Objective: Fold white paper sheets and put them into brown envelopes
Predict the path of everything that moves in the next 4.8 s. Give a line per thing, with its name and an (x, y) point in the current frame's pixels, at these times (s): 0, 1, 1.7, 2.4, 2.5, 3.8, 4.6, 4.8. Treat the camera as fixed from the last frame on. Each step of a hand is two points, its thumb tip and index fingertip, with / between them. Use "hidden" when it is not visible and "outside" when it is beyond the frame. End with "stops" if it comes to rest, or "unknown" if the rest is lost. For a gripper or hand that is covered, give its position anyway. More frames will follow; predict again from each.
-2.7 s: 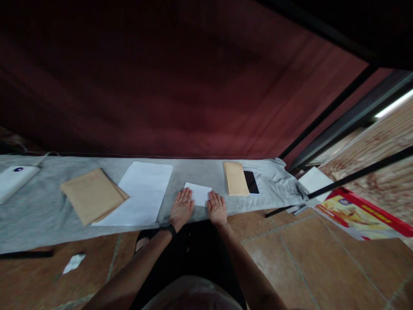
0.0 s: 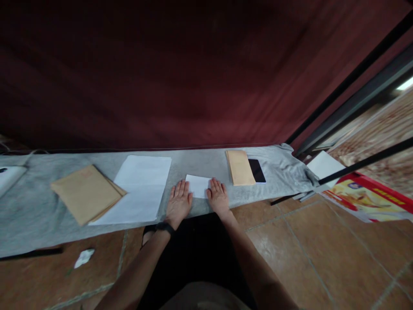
right hand: (208, 191)/(210, 181) (209, 196)/(210, 185) (202, 203)/(204, 191) (203, 202)/(208, 189) (205, 199)/(206, 188) (217, 195)/(216, 186) (207, 204)/(204, 193) (207, 204)/(204, 193)

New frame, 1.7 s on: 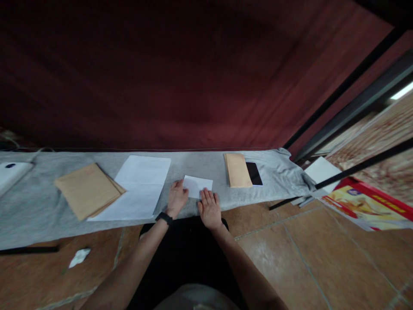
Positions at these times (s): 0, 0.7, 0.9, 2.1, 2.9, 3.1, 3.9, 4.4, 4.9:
right hand: (198, 204)/(201, 192) (200, 202)/(205, 190) (201, 200)/(203, 189) (214, 195)/(212, 187) (204, 204)/(201, 193) (203, 204)/(201, 193) (201, 205)/(197, 196) (204, 193)/(202, 184) (206, 203)/(203, 193)

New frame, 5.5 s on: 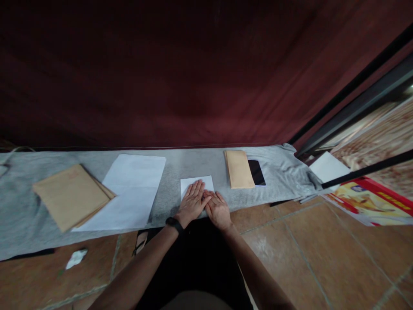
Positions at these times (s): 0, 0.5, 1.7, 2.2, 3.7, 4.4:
left hand: (208, 198)/(204, 185) (201, 193)/(194, 180) (192, 195)/(191, 182) (193, 195)/(189, 182) (194, 194)/(188, 182) (192, 205)/(194, 192)
right hand: (206, 204)/(202, 195) (205, 204)/(202, 194) (201, 189)/(202, 179) (209, 187)/(211, 177) (210, 196)/(210, 185) (213, 197)/(212, 186)

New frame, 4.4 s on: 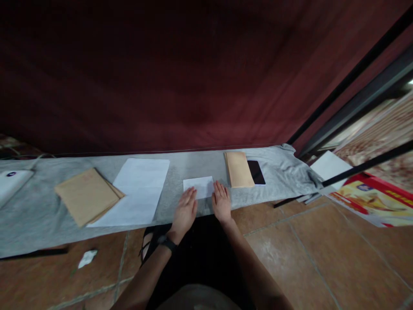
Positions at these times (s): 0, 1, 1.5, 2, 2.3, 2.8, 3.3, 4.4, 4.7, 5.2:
left hand: (194, 203)/(196, 191) (193, 203)/(189, 190) (200, 204)/(200, 191) (201, 202)/(202, 190) (204, 195)/(207, 185) (199, 191)/(199, 180) (195, 192)/(194, 181) (196, 193)/(194, 181) (195, 193)/(193, 180) (189, 199)/(184, 187)
right hand: (214, 196)/(213, 185) (206, 203)/(206, 193) (200, 199)/(199, 190) (206, 192)/(208, 181) (207, 192)/(207, 182) (207, 191)/(208, 181) (201, 190)/(200, 182) (209, 188)/(212, 179) stops

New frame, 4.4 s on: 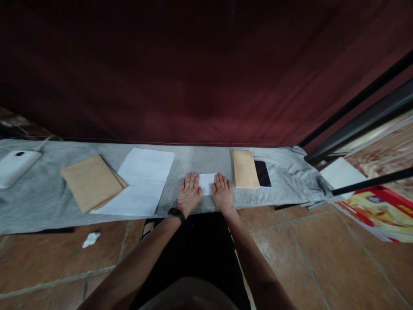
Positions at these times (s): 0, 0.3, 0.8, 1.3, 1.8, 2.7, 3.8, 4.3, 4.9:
brown envelope: (91, 183) (91, 183) (91, 183) (91, 183) (91, 183) (91, 183) (91, 183) (89, 179) (118, 178)
left hand: (199, 189)/(198, 176) (199, 189)/(197, 176) (192, 194)/(188, 182) (191, 195)/(188, 182) (191, 195)/(188, 182) (207, 204)/(205, 189) (158, 192)/(150, 178) (104, 192)/(67, 193) unknown
right hand: (213, 185)/(216, 176) (215, 186)/(218, 176) (216, 186)/(218, 176) (218, 186)/(218, 183) stops

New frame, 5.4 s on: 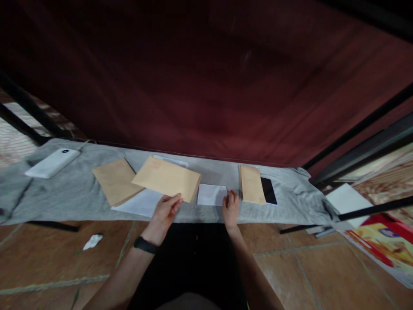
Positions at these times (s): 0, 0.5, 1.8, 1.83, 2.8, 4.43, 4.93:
brown envelope: (166, 179) (194, 195) (196, 202) (196, 202) (198, 202) (204, 202) (204, 201)
left hand: (180, 195)/(172, 199) (205, 210)/(202, 213) (206, 222)/(214, 192) (205, 222)/(214, 192) (210, 219)/(218, 194) (208, 216)/(221, 195) (204, 217)/(218, 193)
right hand: (226, 198)/(226, 192) (217, 201)/(214, 201) unknown

